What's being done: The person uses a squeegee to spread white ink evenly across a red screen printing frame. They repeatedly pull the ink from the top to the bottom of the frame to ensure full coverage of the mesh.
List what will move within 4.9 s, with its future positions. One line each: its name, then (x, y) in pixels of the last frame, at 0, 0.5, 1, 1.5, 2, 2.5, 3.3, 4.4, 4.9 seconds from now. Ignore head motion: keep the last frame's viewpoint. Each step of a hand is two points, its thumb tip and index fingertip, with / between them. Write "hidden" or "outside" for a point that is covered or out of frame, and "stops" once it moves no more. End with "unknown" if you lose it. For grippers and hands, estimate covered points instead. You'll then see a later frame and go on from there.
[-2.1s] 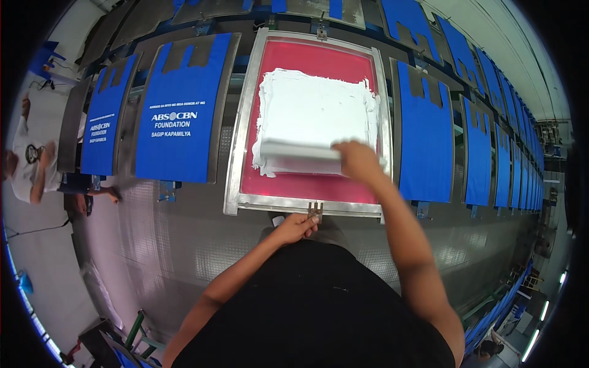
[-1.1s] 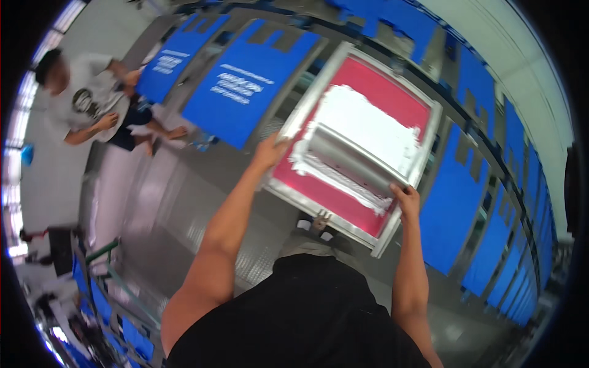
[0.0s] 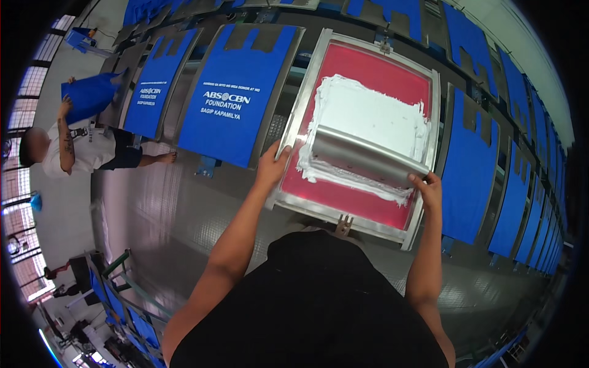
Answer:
metal-handled squeegee: (368, 156) (359, 148) (359, 159) (366, 145) (354, 179) (358, 149) (371, 106) (368, 114) (370, 87)
left hand: (288, 148)/(281, 141) (285, 137)/(279, 134) (289, 144)/(277, 136) (323, 134)/(329, 123) (312, 173)/(318, 160) (320, 144)/(325, 134) (335, 104)/(335, 96) (334, 110)/(335, 101) (331, 199)/(319, 204)
right hand: (412, 177)/(414, 172) (399, 166)/(402, 161) (398, 176)/(401, 169) (409, 164)/(405, 152) (397, 193)/(394, 181) (395, 169)/(392, 155) (406, 132)/(401, 121) (404, 138)/(400, 127) (414, 106)/(407, 94)

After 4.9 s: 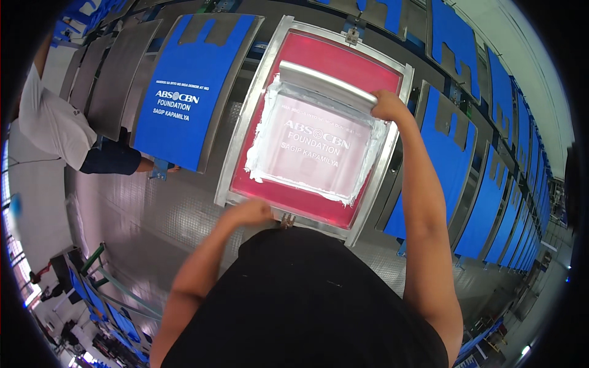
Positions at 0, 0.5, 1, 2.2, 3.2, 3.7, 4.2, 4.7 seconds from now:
red screen printing frame with aluminum border: (318, 129) (310, 136) (320, 130) (363, 140) (362, 123) (360, 129) (341, 130) (341, 130)
metal-handled squeegee: (329, 86) (317, 103) (305, 186) (359, 171) (360, 141) (350, 162) (346, 151) (306, 199)
left hand: (279, 212)/(268, 216) (286, 237)/(282, 246) (295, 227)/(284, 236) (275, 152)/(270, 143) (268, 126)/(259, 119) (269, 142)/(256, 128) (296, 139)/(304, 125) (260, 194)/(266, 181)
right hand: (378, 110)/(372, 95) (353, 125)/(342, 107) (341, 205)/(342, 187) (402, 196)/(404, 185) (409, 164)/(410, 154) (399, 187)/(401, 174) (390, 176)/(389, 162) (351, 215)/(348, 201)

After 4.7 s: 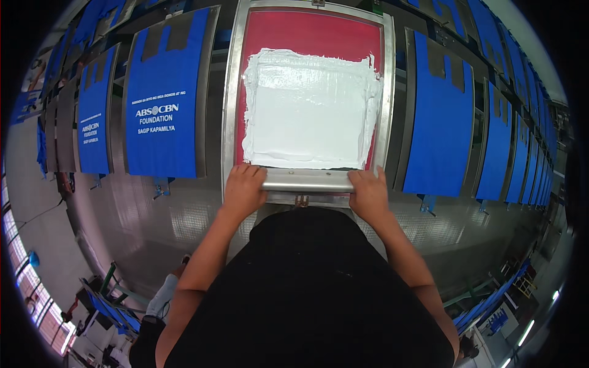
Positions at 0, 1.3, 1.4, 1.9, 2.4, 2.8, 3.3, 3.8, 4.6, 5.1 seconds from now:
red screen printing frame with aluminum border: (311, 101) (311, 101) (311, 101) (311, 101) (311, 101) (311, 101) (300, 132) (299, 118) (306, 124) (356, 131)
metal-handled squeegee: (308, 181) (324, 93) (319, 148) (326, 94) (324, 102) (312, 53) (298, 76) (288, 204) (304, 162) (362, 184)
left hand: (263, 185)/(265, 172) (283, 103)/(277, 93) (272, 150)/(273, 139) (285, 102)/(280, 92) (282, 104)/(279, 96) (266, 159)/(254, 155) (296, 248)/(294, 255) (292, 229)/(287, 239) (212, 177)/(209, 166) (272, 185)/(265, 172)
right hand: (358, 189)/(352, 175) (376, 115)/(369, 102) (375, 164)/(366, 150) (375, 115)/(369, 105) (372, 118)/(365, 108) (382, 71)/(367, 56) (338, 88)/(325, 71) (317, 215)/(308, 196) (357, 178)/(360, 169) (406, 203)/(408, 192)

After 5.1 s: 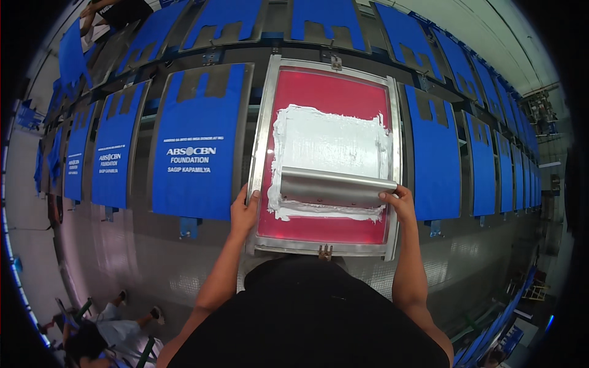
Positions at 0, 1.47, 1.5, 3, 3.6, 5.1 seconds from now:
red screen printing frame with aluminum border: (329, 155) (297, 145) (297, 145) (297, 145) (297, 145) (303, 150)
metal-handled squeegee: (337, 188) (295, 170) (296, 154) (303, 183) (301, 178) (298, 95)
left hand: (256, 192)/(249, 185) (246, 172)/(246, 164) (249, 157)/(250, 149) (260, 181)/(267, 170) (262, 177)/(267, 167) (297, 244)/(289, 252)
right hand: (380, 196)/(380, 188) (348, 178)/(340, 166) (349, 163)/(341, 152) (343, 182)/(338, 174) (346, 181)/(336, 170) (344, 98)/(333, 90)

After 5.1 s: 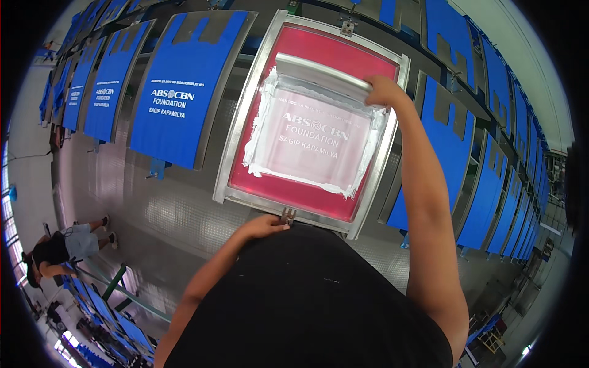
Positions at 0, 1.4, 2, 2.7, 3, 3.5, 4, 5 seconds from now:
red screen printing frame with aluminum border: (318, 124) (317, 133) (308, 125) (248, 102) (167, 113) (144, 108) (133, 92) (125, 93)
metal-handled squeegee: (326, 78) (312, 176) (295, 160) (232, 137) (149, 141) (123, 132) (118, 109) (122, 111)
left hand: (287, 224)/(278, 228) (227, 168)/(219, 161) (211, 148)/(210, 139) (151, 156)/(152, 146) (106, 161)/(108, 155) (94, 145)/(97, 142) (94, 116)/(97, 112) (98, 113)/(101, 111)
right hand: (373, 97)/(364, 83) (365, 193)/(367, 185) (338, 181)/(345, 170) (270, 158)/(280, 146) (170, 143)/(178, 133) (139, 131)/(147, 123) (126, 109)/(137, 104) (128, 112)/(136, 106)

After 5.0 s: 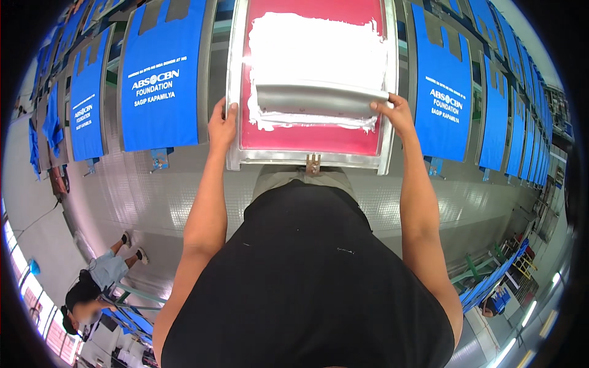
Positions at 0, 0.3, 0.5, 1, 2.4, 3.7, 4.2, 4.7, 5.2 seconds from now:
metal-handled squeegee: (320, 99) (317, 134) (323, 102) (318, 133) (318, 44) (320, 32) (311, 23) (319, 125) (316, 111)
left hand: (235, 105)/(226, 102) (273, 135)/(270, 117) (270, 98)/(272, 89) (268, 139)/(271, 124) (278, 53)/(272, 46) (282, 36)/(273, 22) (312, 177)/(308, 188) (319, 175)/(316, 190) (310, 174)/(295, 185)
right hand: (372, 107)/(373, 97) (369, 145)/(365, 132) (375, 115)/(369, 102) (365, 137)/(361, 127) (363, 62)/(356, 52) (369, 43)/(356, 32) (357, 30)/(341, 20) (349, 132)/(335, 117) (371, 123)/(374, 109)

